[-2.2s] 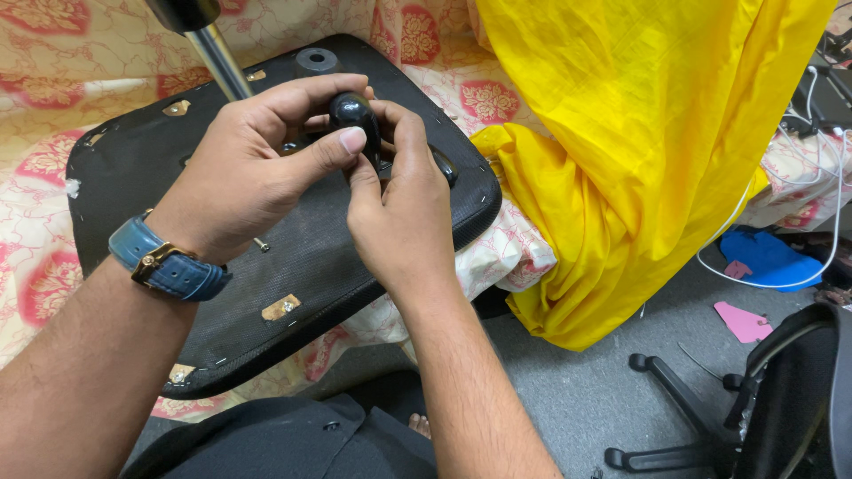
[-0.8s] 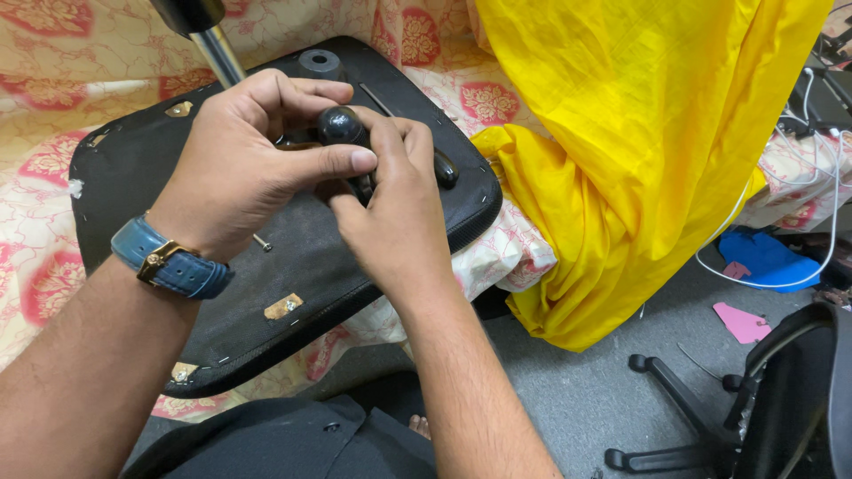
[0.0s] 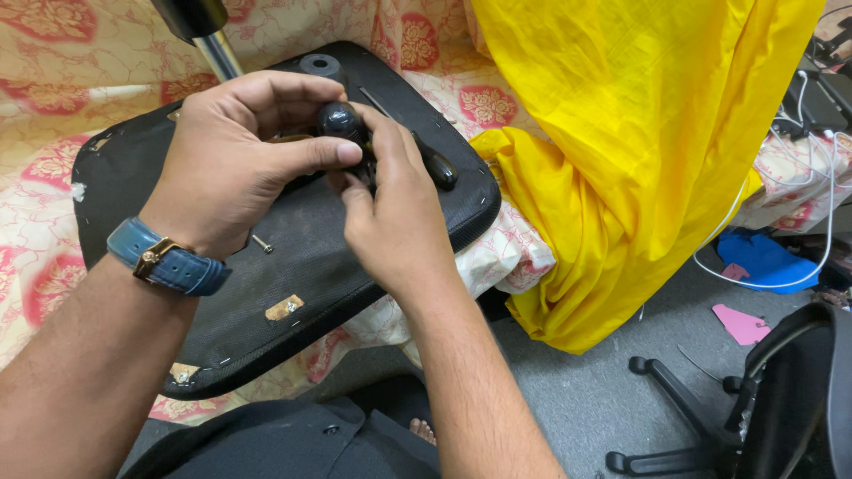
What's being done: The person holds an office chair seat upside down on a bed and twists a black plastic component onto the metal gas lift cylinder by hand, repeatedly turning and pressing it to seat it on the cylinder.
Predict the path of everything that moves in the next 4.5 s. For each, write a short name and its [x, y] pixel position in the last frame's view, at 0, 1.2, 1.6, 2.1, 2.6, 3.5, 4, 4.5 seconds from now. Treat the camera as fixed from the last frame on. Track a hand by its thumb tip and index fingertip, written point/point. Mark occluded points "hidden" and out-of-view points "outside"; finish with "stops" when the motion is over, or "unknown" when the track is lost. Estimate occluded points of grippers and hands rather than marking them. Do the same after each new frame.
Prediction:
screwdriver with glossy black handle: [346, 133] [353, 127] [369, 135] [359, 126] [362, 126] [364, 131] [367, 135] [370, 137]
left hand: [345, 143]/[343, 88] [354, 146]/[357, 90] [371, 168]/[368, 110] [343, 125]/[357, 88] [355, 130]/[360, 87] [349, 127]/[375, 95] [360, 135]/[373, 104] [384, 168]/[375, 106]
right hand: [348, 179]/[352, 105] [366, 156]/[363, 99] [356, 175]/[396, 115] [346, 149]/[371, 114] [343, 153]/[362, 89] [352, 163]/[369, 115] [342, 162]/[378, 129] [359, 181]/[406, 140]

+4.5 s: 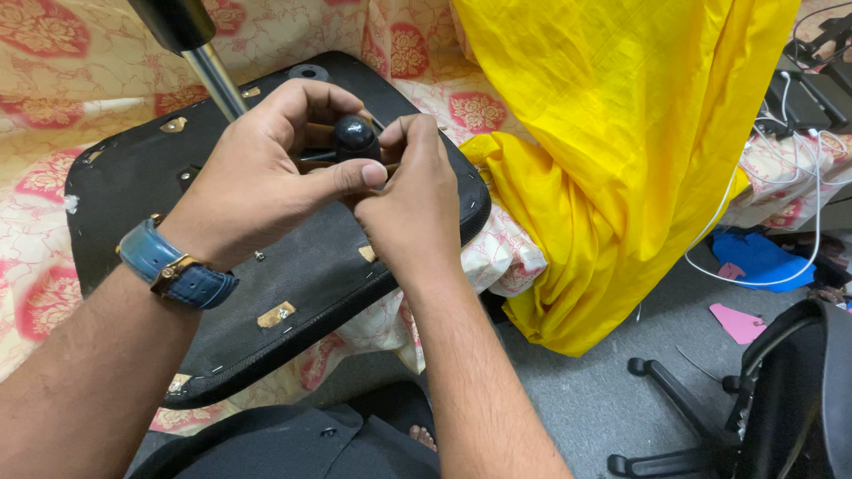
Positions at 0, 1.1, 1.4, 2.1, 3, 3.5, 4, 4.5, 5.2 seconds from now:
left hand: [371, 174]/[361, 114] [353, 141]/[374, 110] [339, 134]/[352, 103] [343, 141]/[370, 101] [349, 150]/[363, 122] [356, 152]/[359, 125] [357, 157]/[367, 129] [321, 119]/[339, 83] [350, 139]/[385, 102]
right hand: [349, 187]/[394, 146] [333, 174]/[358, 120] [344, 169]/[366, 137] [337, 179]/[384, 150] [339, 189]/[396, 159] [340, 179]/[356, 119] [328, 194]/[374, 154] [337, 170]/[364, 120] [338, 165]/[361, 123]

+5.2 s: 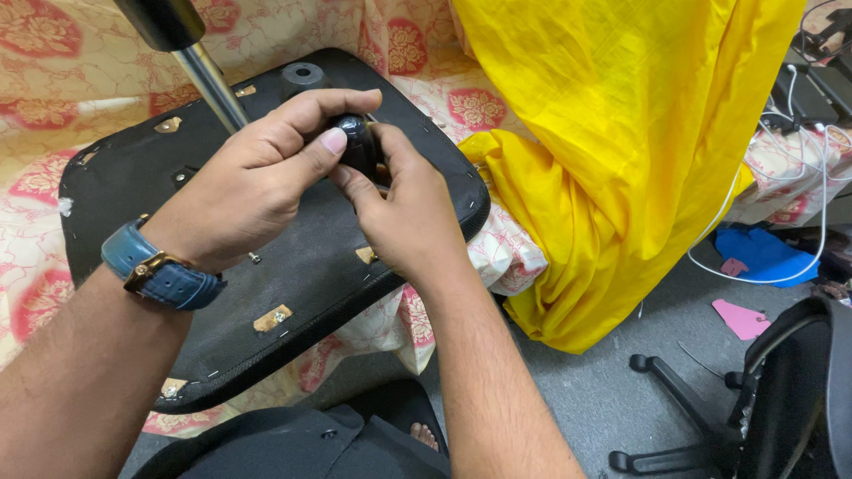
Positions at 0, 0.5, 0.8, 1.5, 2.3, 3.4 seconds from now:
screwdriver with glossy black handle: [355, 144] [361, 157] [338, 154] [335, 177] [356, 170] [339, 153]
left hand: [345, 140]/[381, 101] [369, 157]/[377, 119] [321, 143]/[358, 133] [363, 158]/[330, 154] [361, 182]/[378, 137] [330, 154]/[352, 116]
right hand: [334, 166]/[357, 123] [345, 187]/[366, 124] [330, 191]/[353, 130] [323, 204]/[349, 148] [328, 190]/[379, 159] [336, 182]/[342, 137]

